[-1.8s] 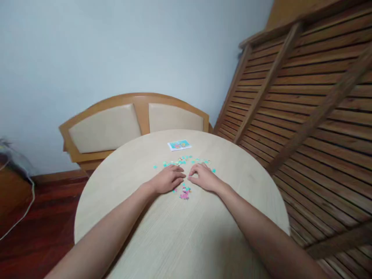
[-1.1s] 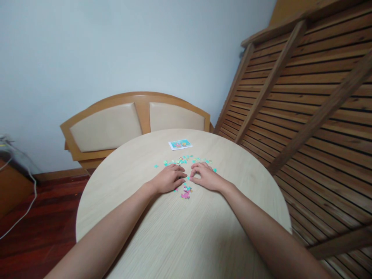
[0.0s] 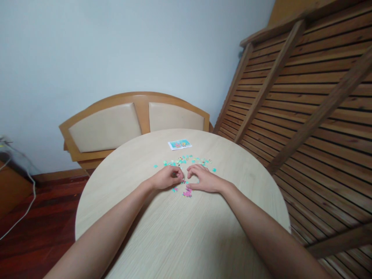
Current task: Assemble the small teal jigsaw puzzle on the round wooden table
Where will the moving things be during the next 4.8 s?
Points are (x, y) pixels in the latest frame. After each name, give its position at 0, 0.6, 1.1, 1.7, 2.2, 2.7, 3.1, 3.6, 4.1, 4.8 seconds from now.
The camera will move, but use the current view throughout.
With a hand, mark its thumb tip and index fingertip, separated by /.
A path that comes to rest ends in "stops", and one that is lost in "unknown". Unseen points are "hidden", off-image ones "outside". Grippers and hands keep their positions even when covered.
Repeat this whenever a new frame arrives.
teal puzzle piece with pink edge: (175, 190) hidden hidden (177, 190) (180, 186) (181, 185) (180, 188) stops
left hand: (185, 180)/(182, 181) (182, 183)/(183, 186) (182, 181)/(183, 185) (174, 191)/(173, 186) (179, 188)/(177, 188) (180, 188)/(178, 187) (178, 191)/(176, 189) (180, 187)/(177, 188) (179, 189)/(176, 190) (169, 169)/(172, 166)
right hand: (188, 187)/(189, 180) (189, 189)/(189, 182) (189, 189)/(189, 183) (190, 188)/(190, 182) (189, 188)/(189, 181) (189, 188)/(189, 181) (189, 188)/(189, 182) (189, 188)/(189, 181) (190, 185)/(190, 179) (205, 169)/(203, 166)

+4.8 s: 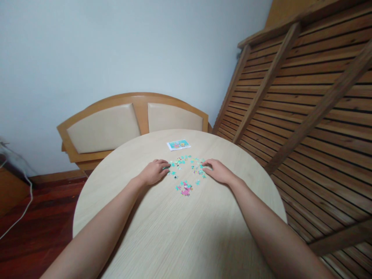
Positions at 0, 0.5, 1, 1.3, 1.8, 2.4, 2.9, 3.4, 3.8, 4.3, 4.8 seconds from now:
left hand: (168, 170)/(171, 166) (165, 167)/(167, 166) (168, 169)/(170, 166) (172, 170)/(173, 169) (174, 172)/(177, 171) (178, 174)/(179, 174) (185, 178)/(184, 177) (182, 176)/(183, 177) (180, 177)/(181, 177) (184, 177)/(186, 177) (188, 181)/(190, 182)
right hand: (204, 169)/(202, 166) (206, 168)/(202, 166) (200, 173)/(199, 172) (201, 170)/(199, 170) (198, 173)/(197, 173) (197, 174)/(197, 174) (192, 177)/(191, 176) (187, 187)/(185, 181) (192, 191)/(187, 181) (190, 188)/(190, 179) (190, 188)/(189, 179)

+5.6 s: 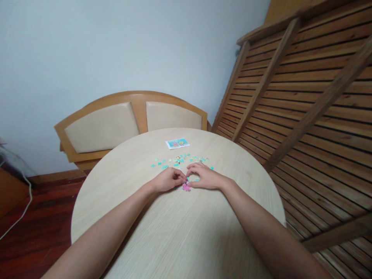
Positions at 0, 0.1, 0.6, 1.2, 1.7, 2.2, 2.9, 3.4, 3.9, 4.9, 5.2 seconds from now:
left hand: (187, 182)/(187, 184) (185, 182)/(187, 184) (184, 182)/(187, 183) (176, 185)/(172, 182) (175, 186)/(174, 186) (178, 184)/(178, 184) (180, 184)/(182, 186) (183, 189)/(186, 185) (183, 182)/(186, 181) (184, 184)/(187, 183) (184, 179)/(186, 178)
right hand: (188, 186)/(187, 179) (188, 186)/(187, 179) (188, 185)/(187, 179) (186, 178)/(187, 175) (184, 182)/(186, 178) (184, 181)/(186, 178) (184, 182)/(185, 178) (195, 172)/(194, 169) (195, 171)/(193, 171) (199, 168)/(199, 169) (195, 169)/(193, 169)

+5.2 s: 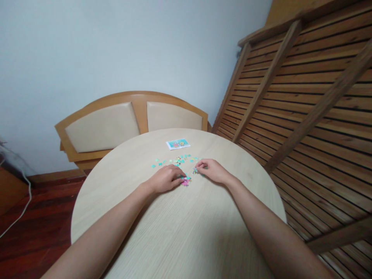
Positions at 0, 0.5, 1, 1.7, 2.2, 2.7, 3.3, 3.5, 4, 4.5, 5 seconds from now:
teal patterned puzzle piece: (196, 168) (189, 171) (186, 174) (190, 178) (190, 183) (191, 184) (191, 184) (191, 184) hidden hidden hidden
left hand: (185, 180)/(188, 179) (187, 176)/(187, 177) (185, 172)/(184, 178) (188, 183)/(189, 181) (186, 186)/(188, 182) (186, 185)/(188, 182) (179, 185)/(187, 182) (178, 183)/(186, 183) (179, 184)/(187, 181) stops
right hand: (197, 170)/(195, 170) (189, 172)/(189, 172) (186, 176)/(188, 177) (189, 177)/(189, 179) (190, 182)/(189, 183) (195, 172)/(193, 174) (195, 173)/(191, 173) (196, 174)/(194, 174) stops

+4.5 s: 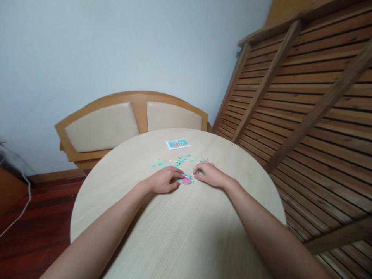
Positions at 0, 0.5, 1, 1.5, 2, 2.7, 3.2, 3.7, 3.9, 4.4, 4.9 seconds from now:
left hand: (179, 184)/(187, 181) (181, 182)/(187, 179) (184, 178)/(186, 179) (184, 175)/(183, 177) (185, 178)/(185, 178) (182, 185)/(184, 180) (182, 184)/(187, 182) (182, 185)/(187, 182) (181, 184)/(186, 182) (180, 181)/(183, 179) (171, 174)/(171, 165)
right hand: (195, 176)/(194, 175) (195, 176)/(195, 175) (187, 174)/(188, 175) (184, 176)/(185, 174) (186, 174)/(187, 171) (187, 180)/(185, 174) (188, 177)/(184, 171) (188, 185)/(186, 181) (188, 185)/(185, 181) (188, 184)/(186, 182) (186, 183)/(183, 179)

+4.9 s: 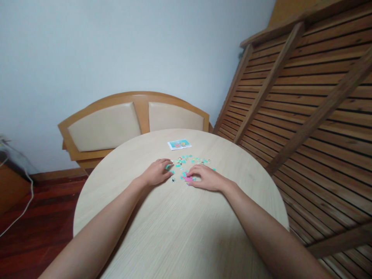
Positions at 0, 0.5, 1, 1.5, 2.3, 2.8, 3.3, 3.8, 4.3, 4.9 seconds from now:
yellow and teal puzzle piece: hidden hidden hidden (199, 174) (199, 175) (198, 176) (198, 176) (195, 178) (194, 180) (191, 182)
left hand: (173, 174)/(174, 165) (173, 173)/(174, 165) (185, 185)/(189, 178) (185, 180)/(188, 177) (182, 181)/(186, 176) (183, 182)/(188, 178) (183, 183)/(188, 177) (183, 182)/(188, 177) (184, 184)/(189, 178) (185, 186)/(191, 183)
right hand: (189, 183)/(186, 179) (183, 169)/(184, 158) (198, 172)/(193, 171) (200, 174)/(198, 171) (199, 177)/(199, 174) (201, 178)/(198, 174) (199, 178)/(198, 176) (197, 180)/(196, 176) (197, 183)/(193, 181) (194, 185)/(189, 183)

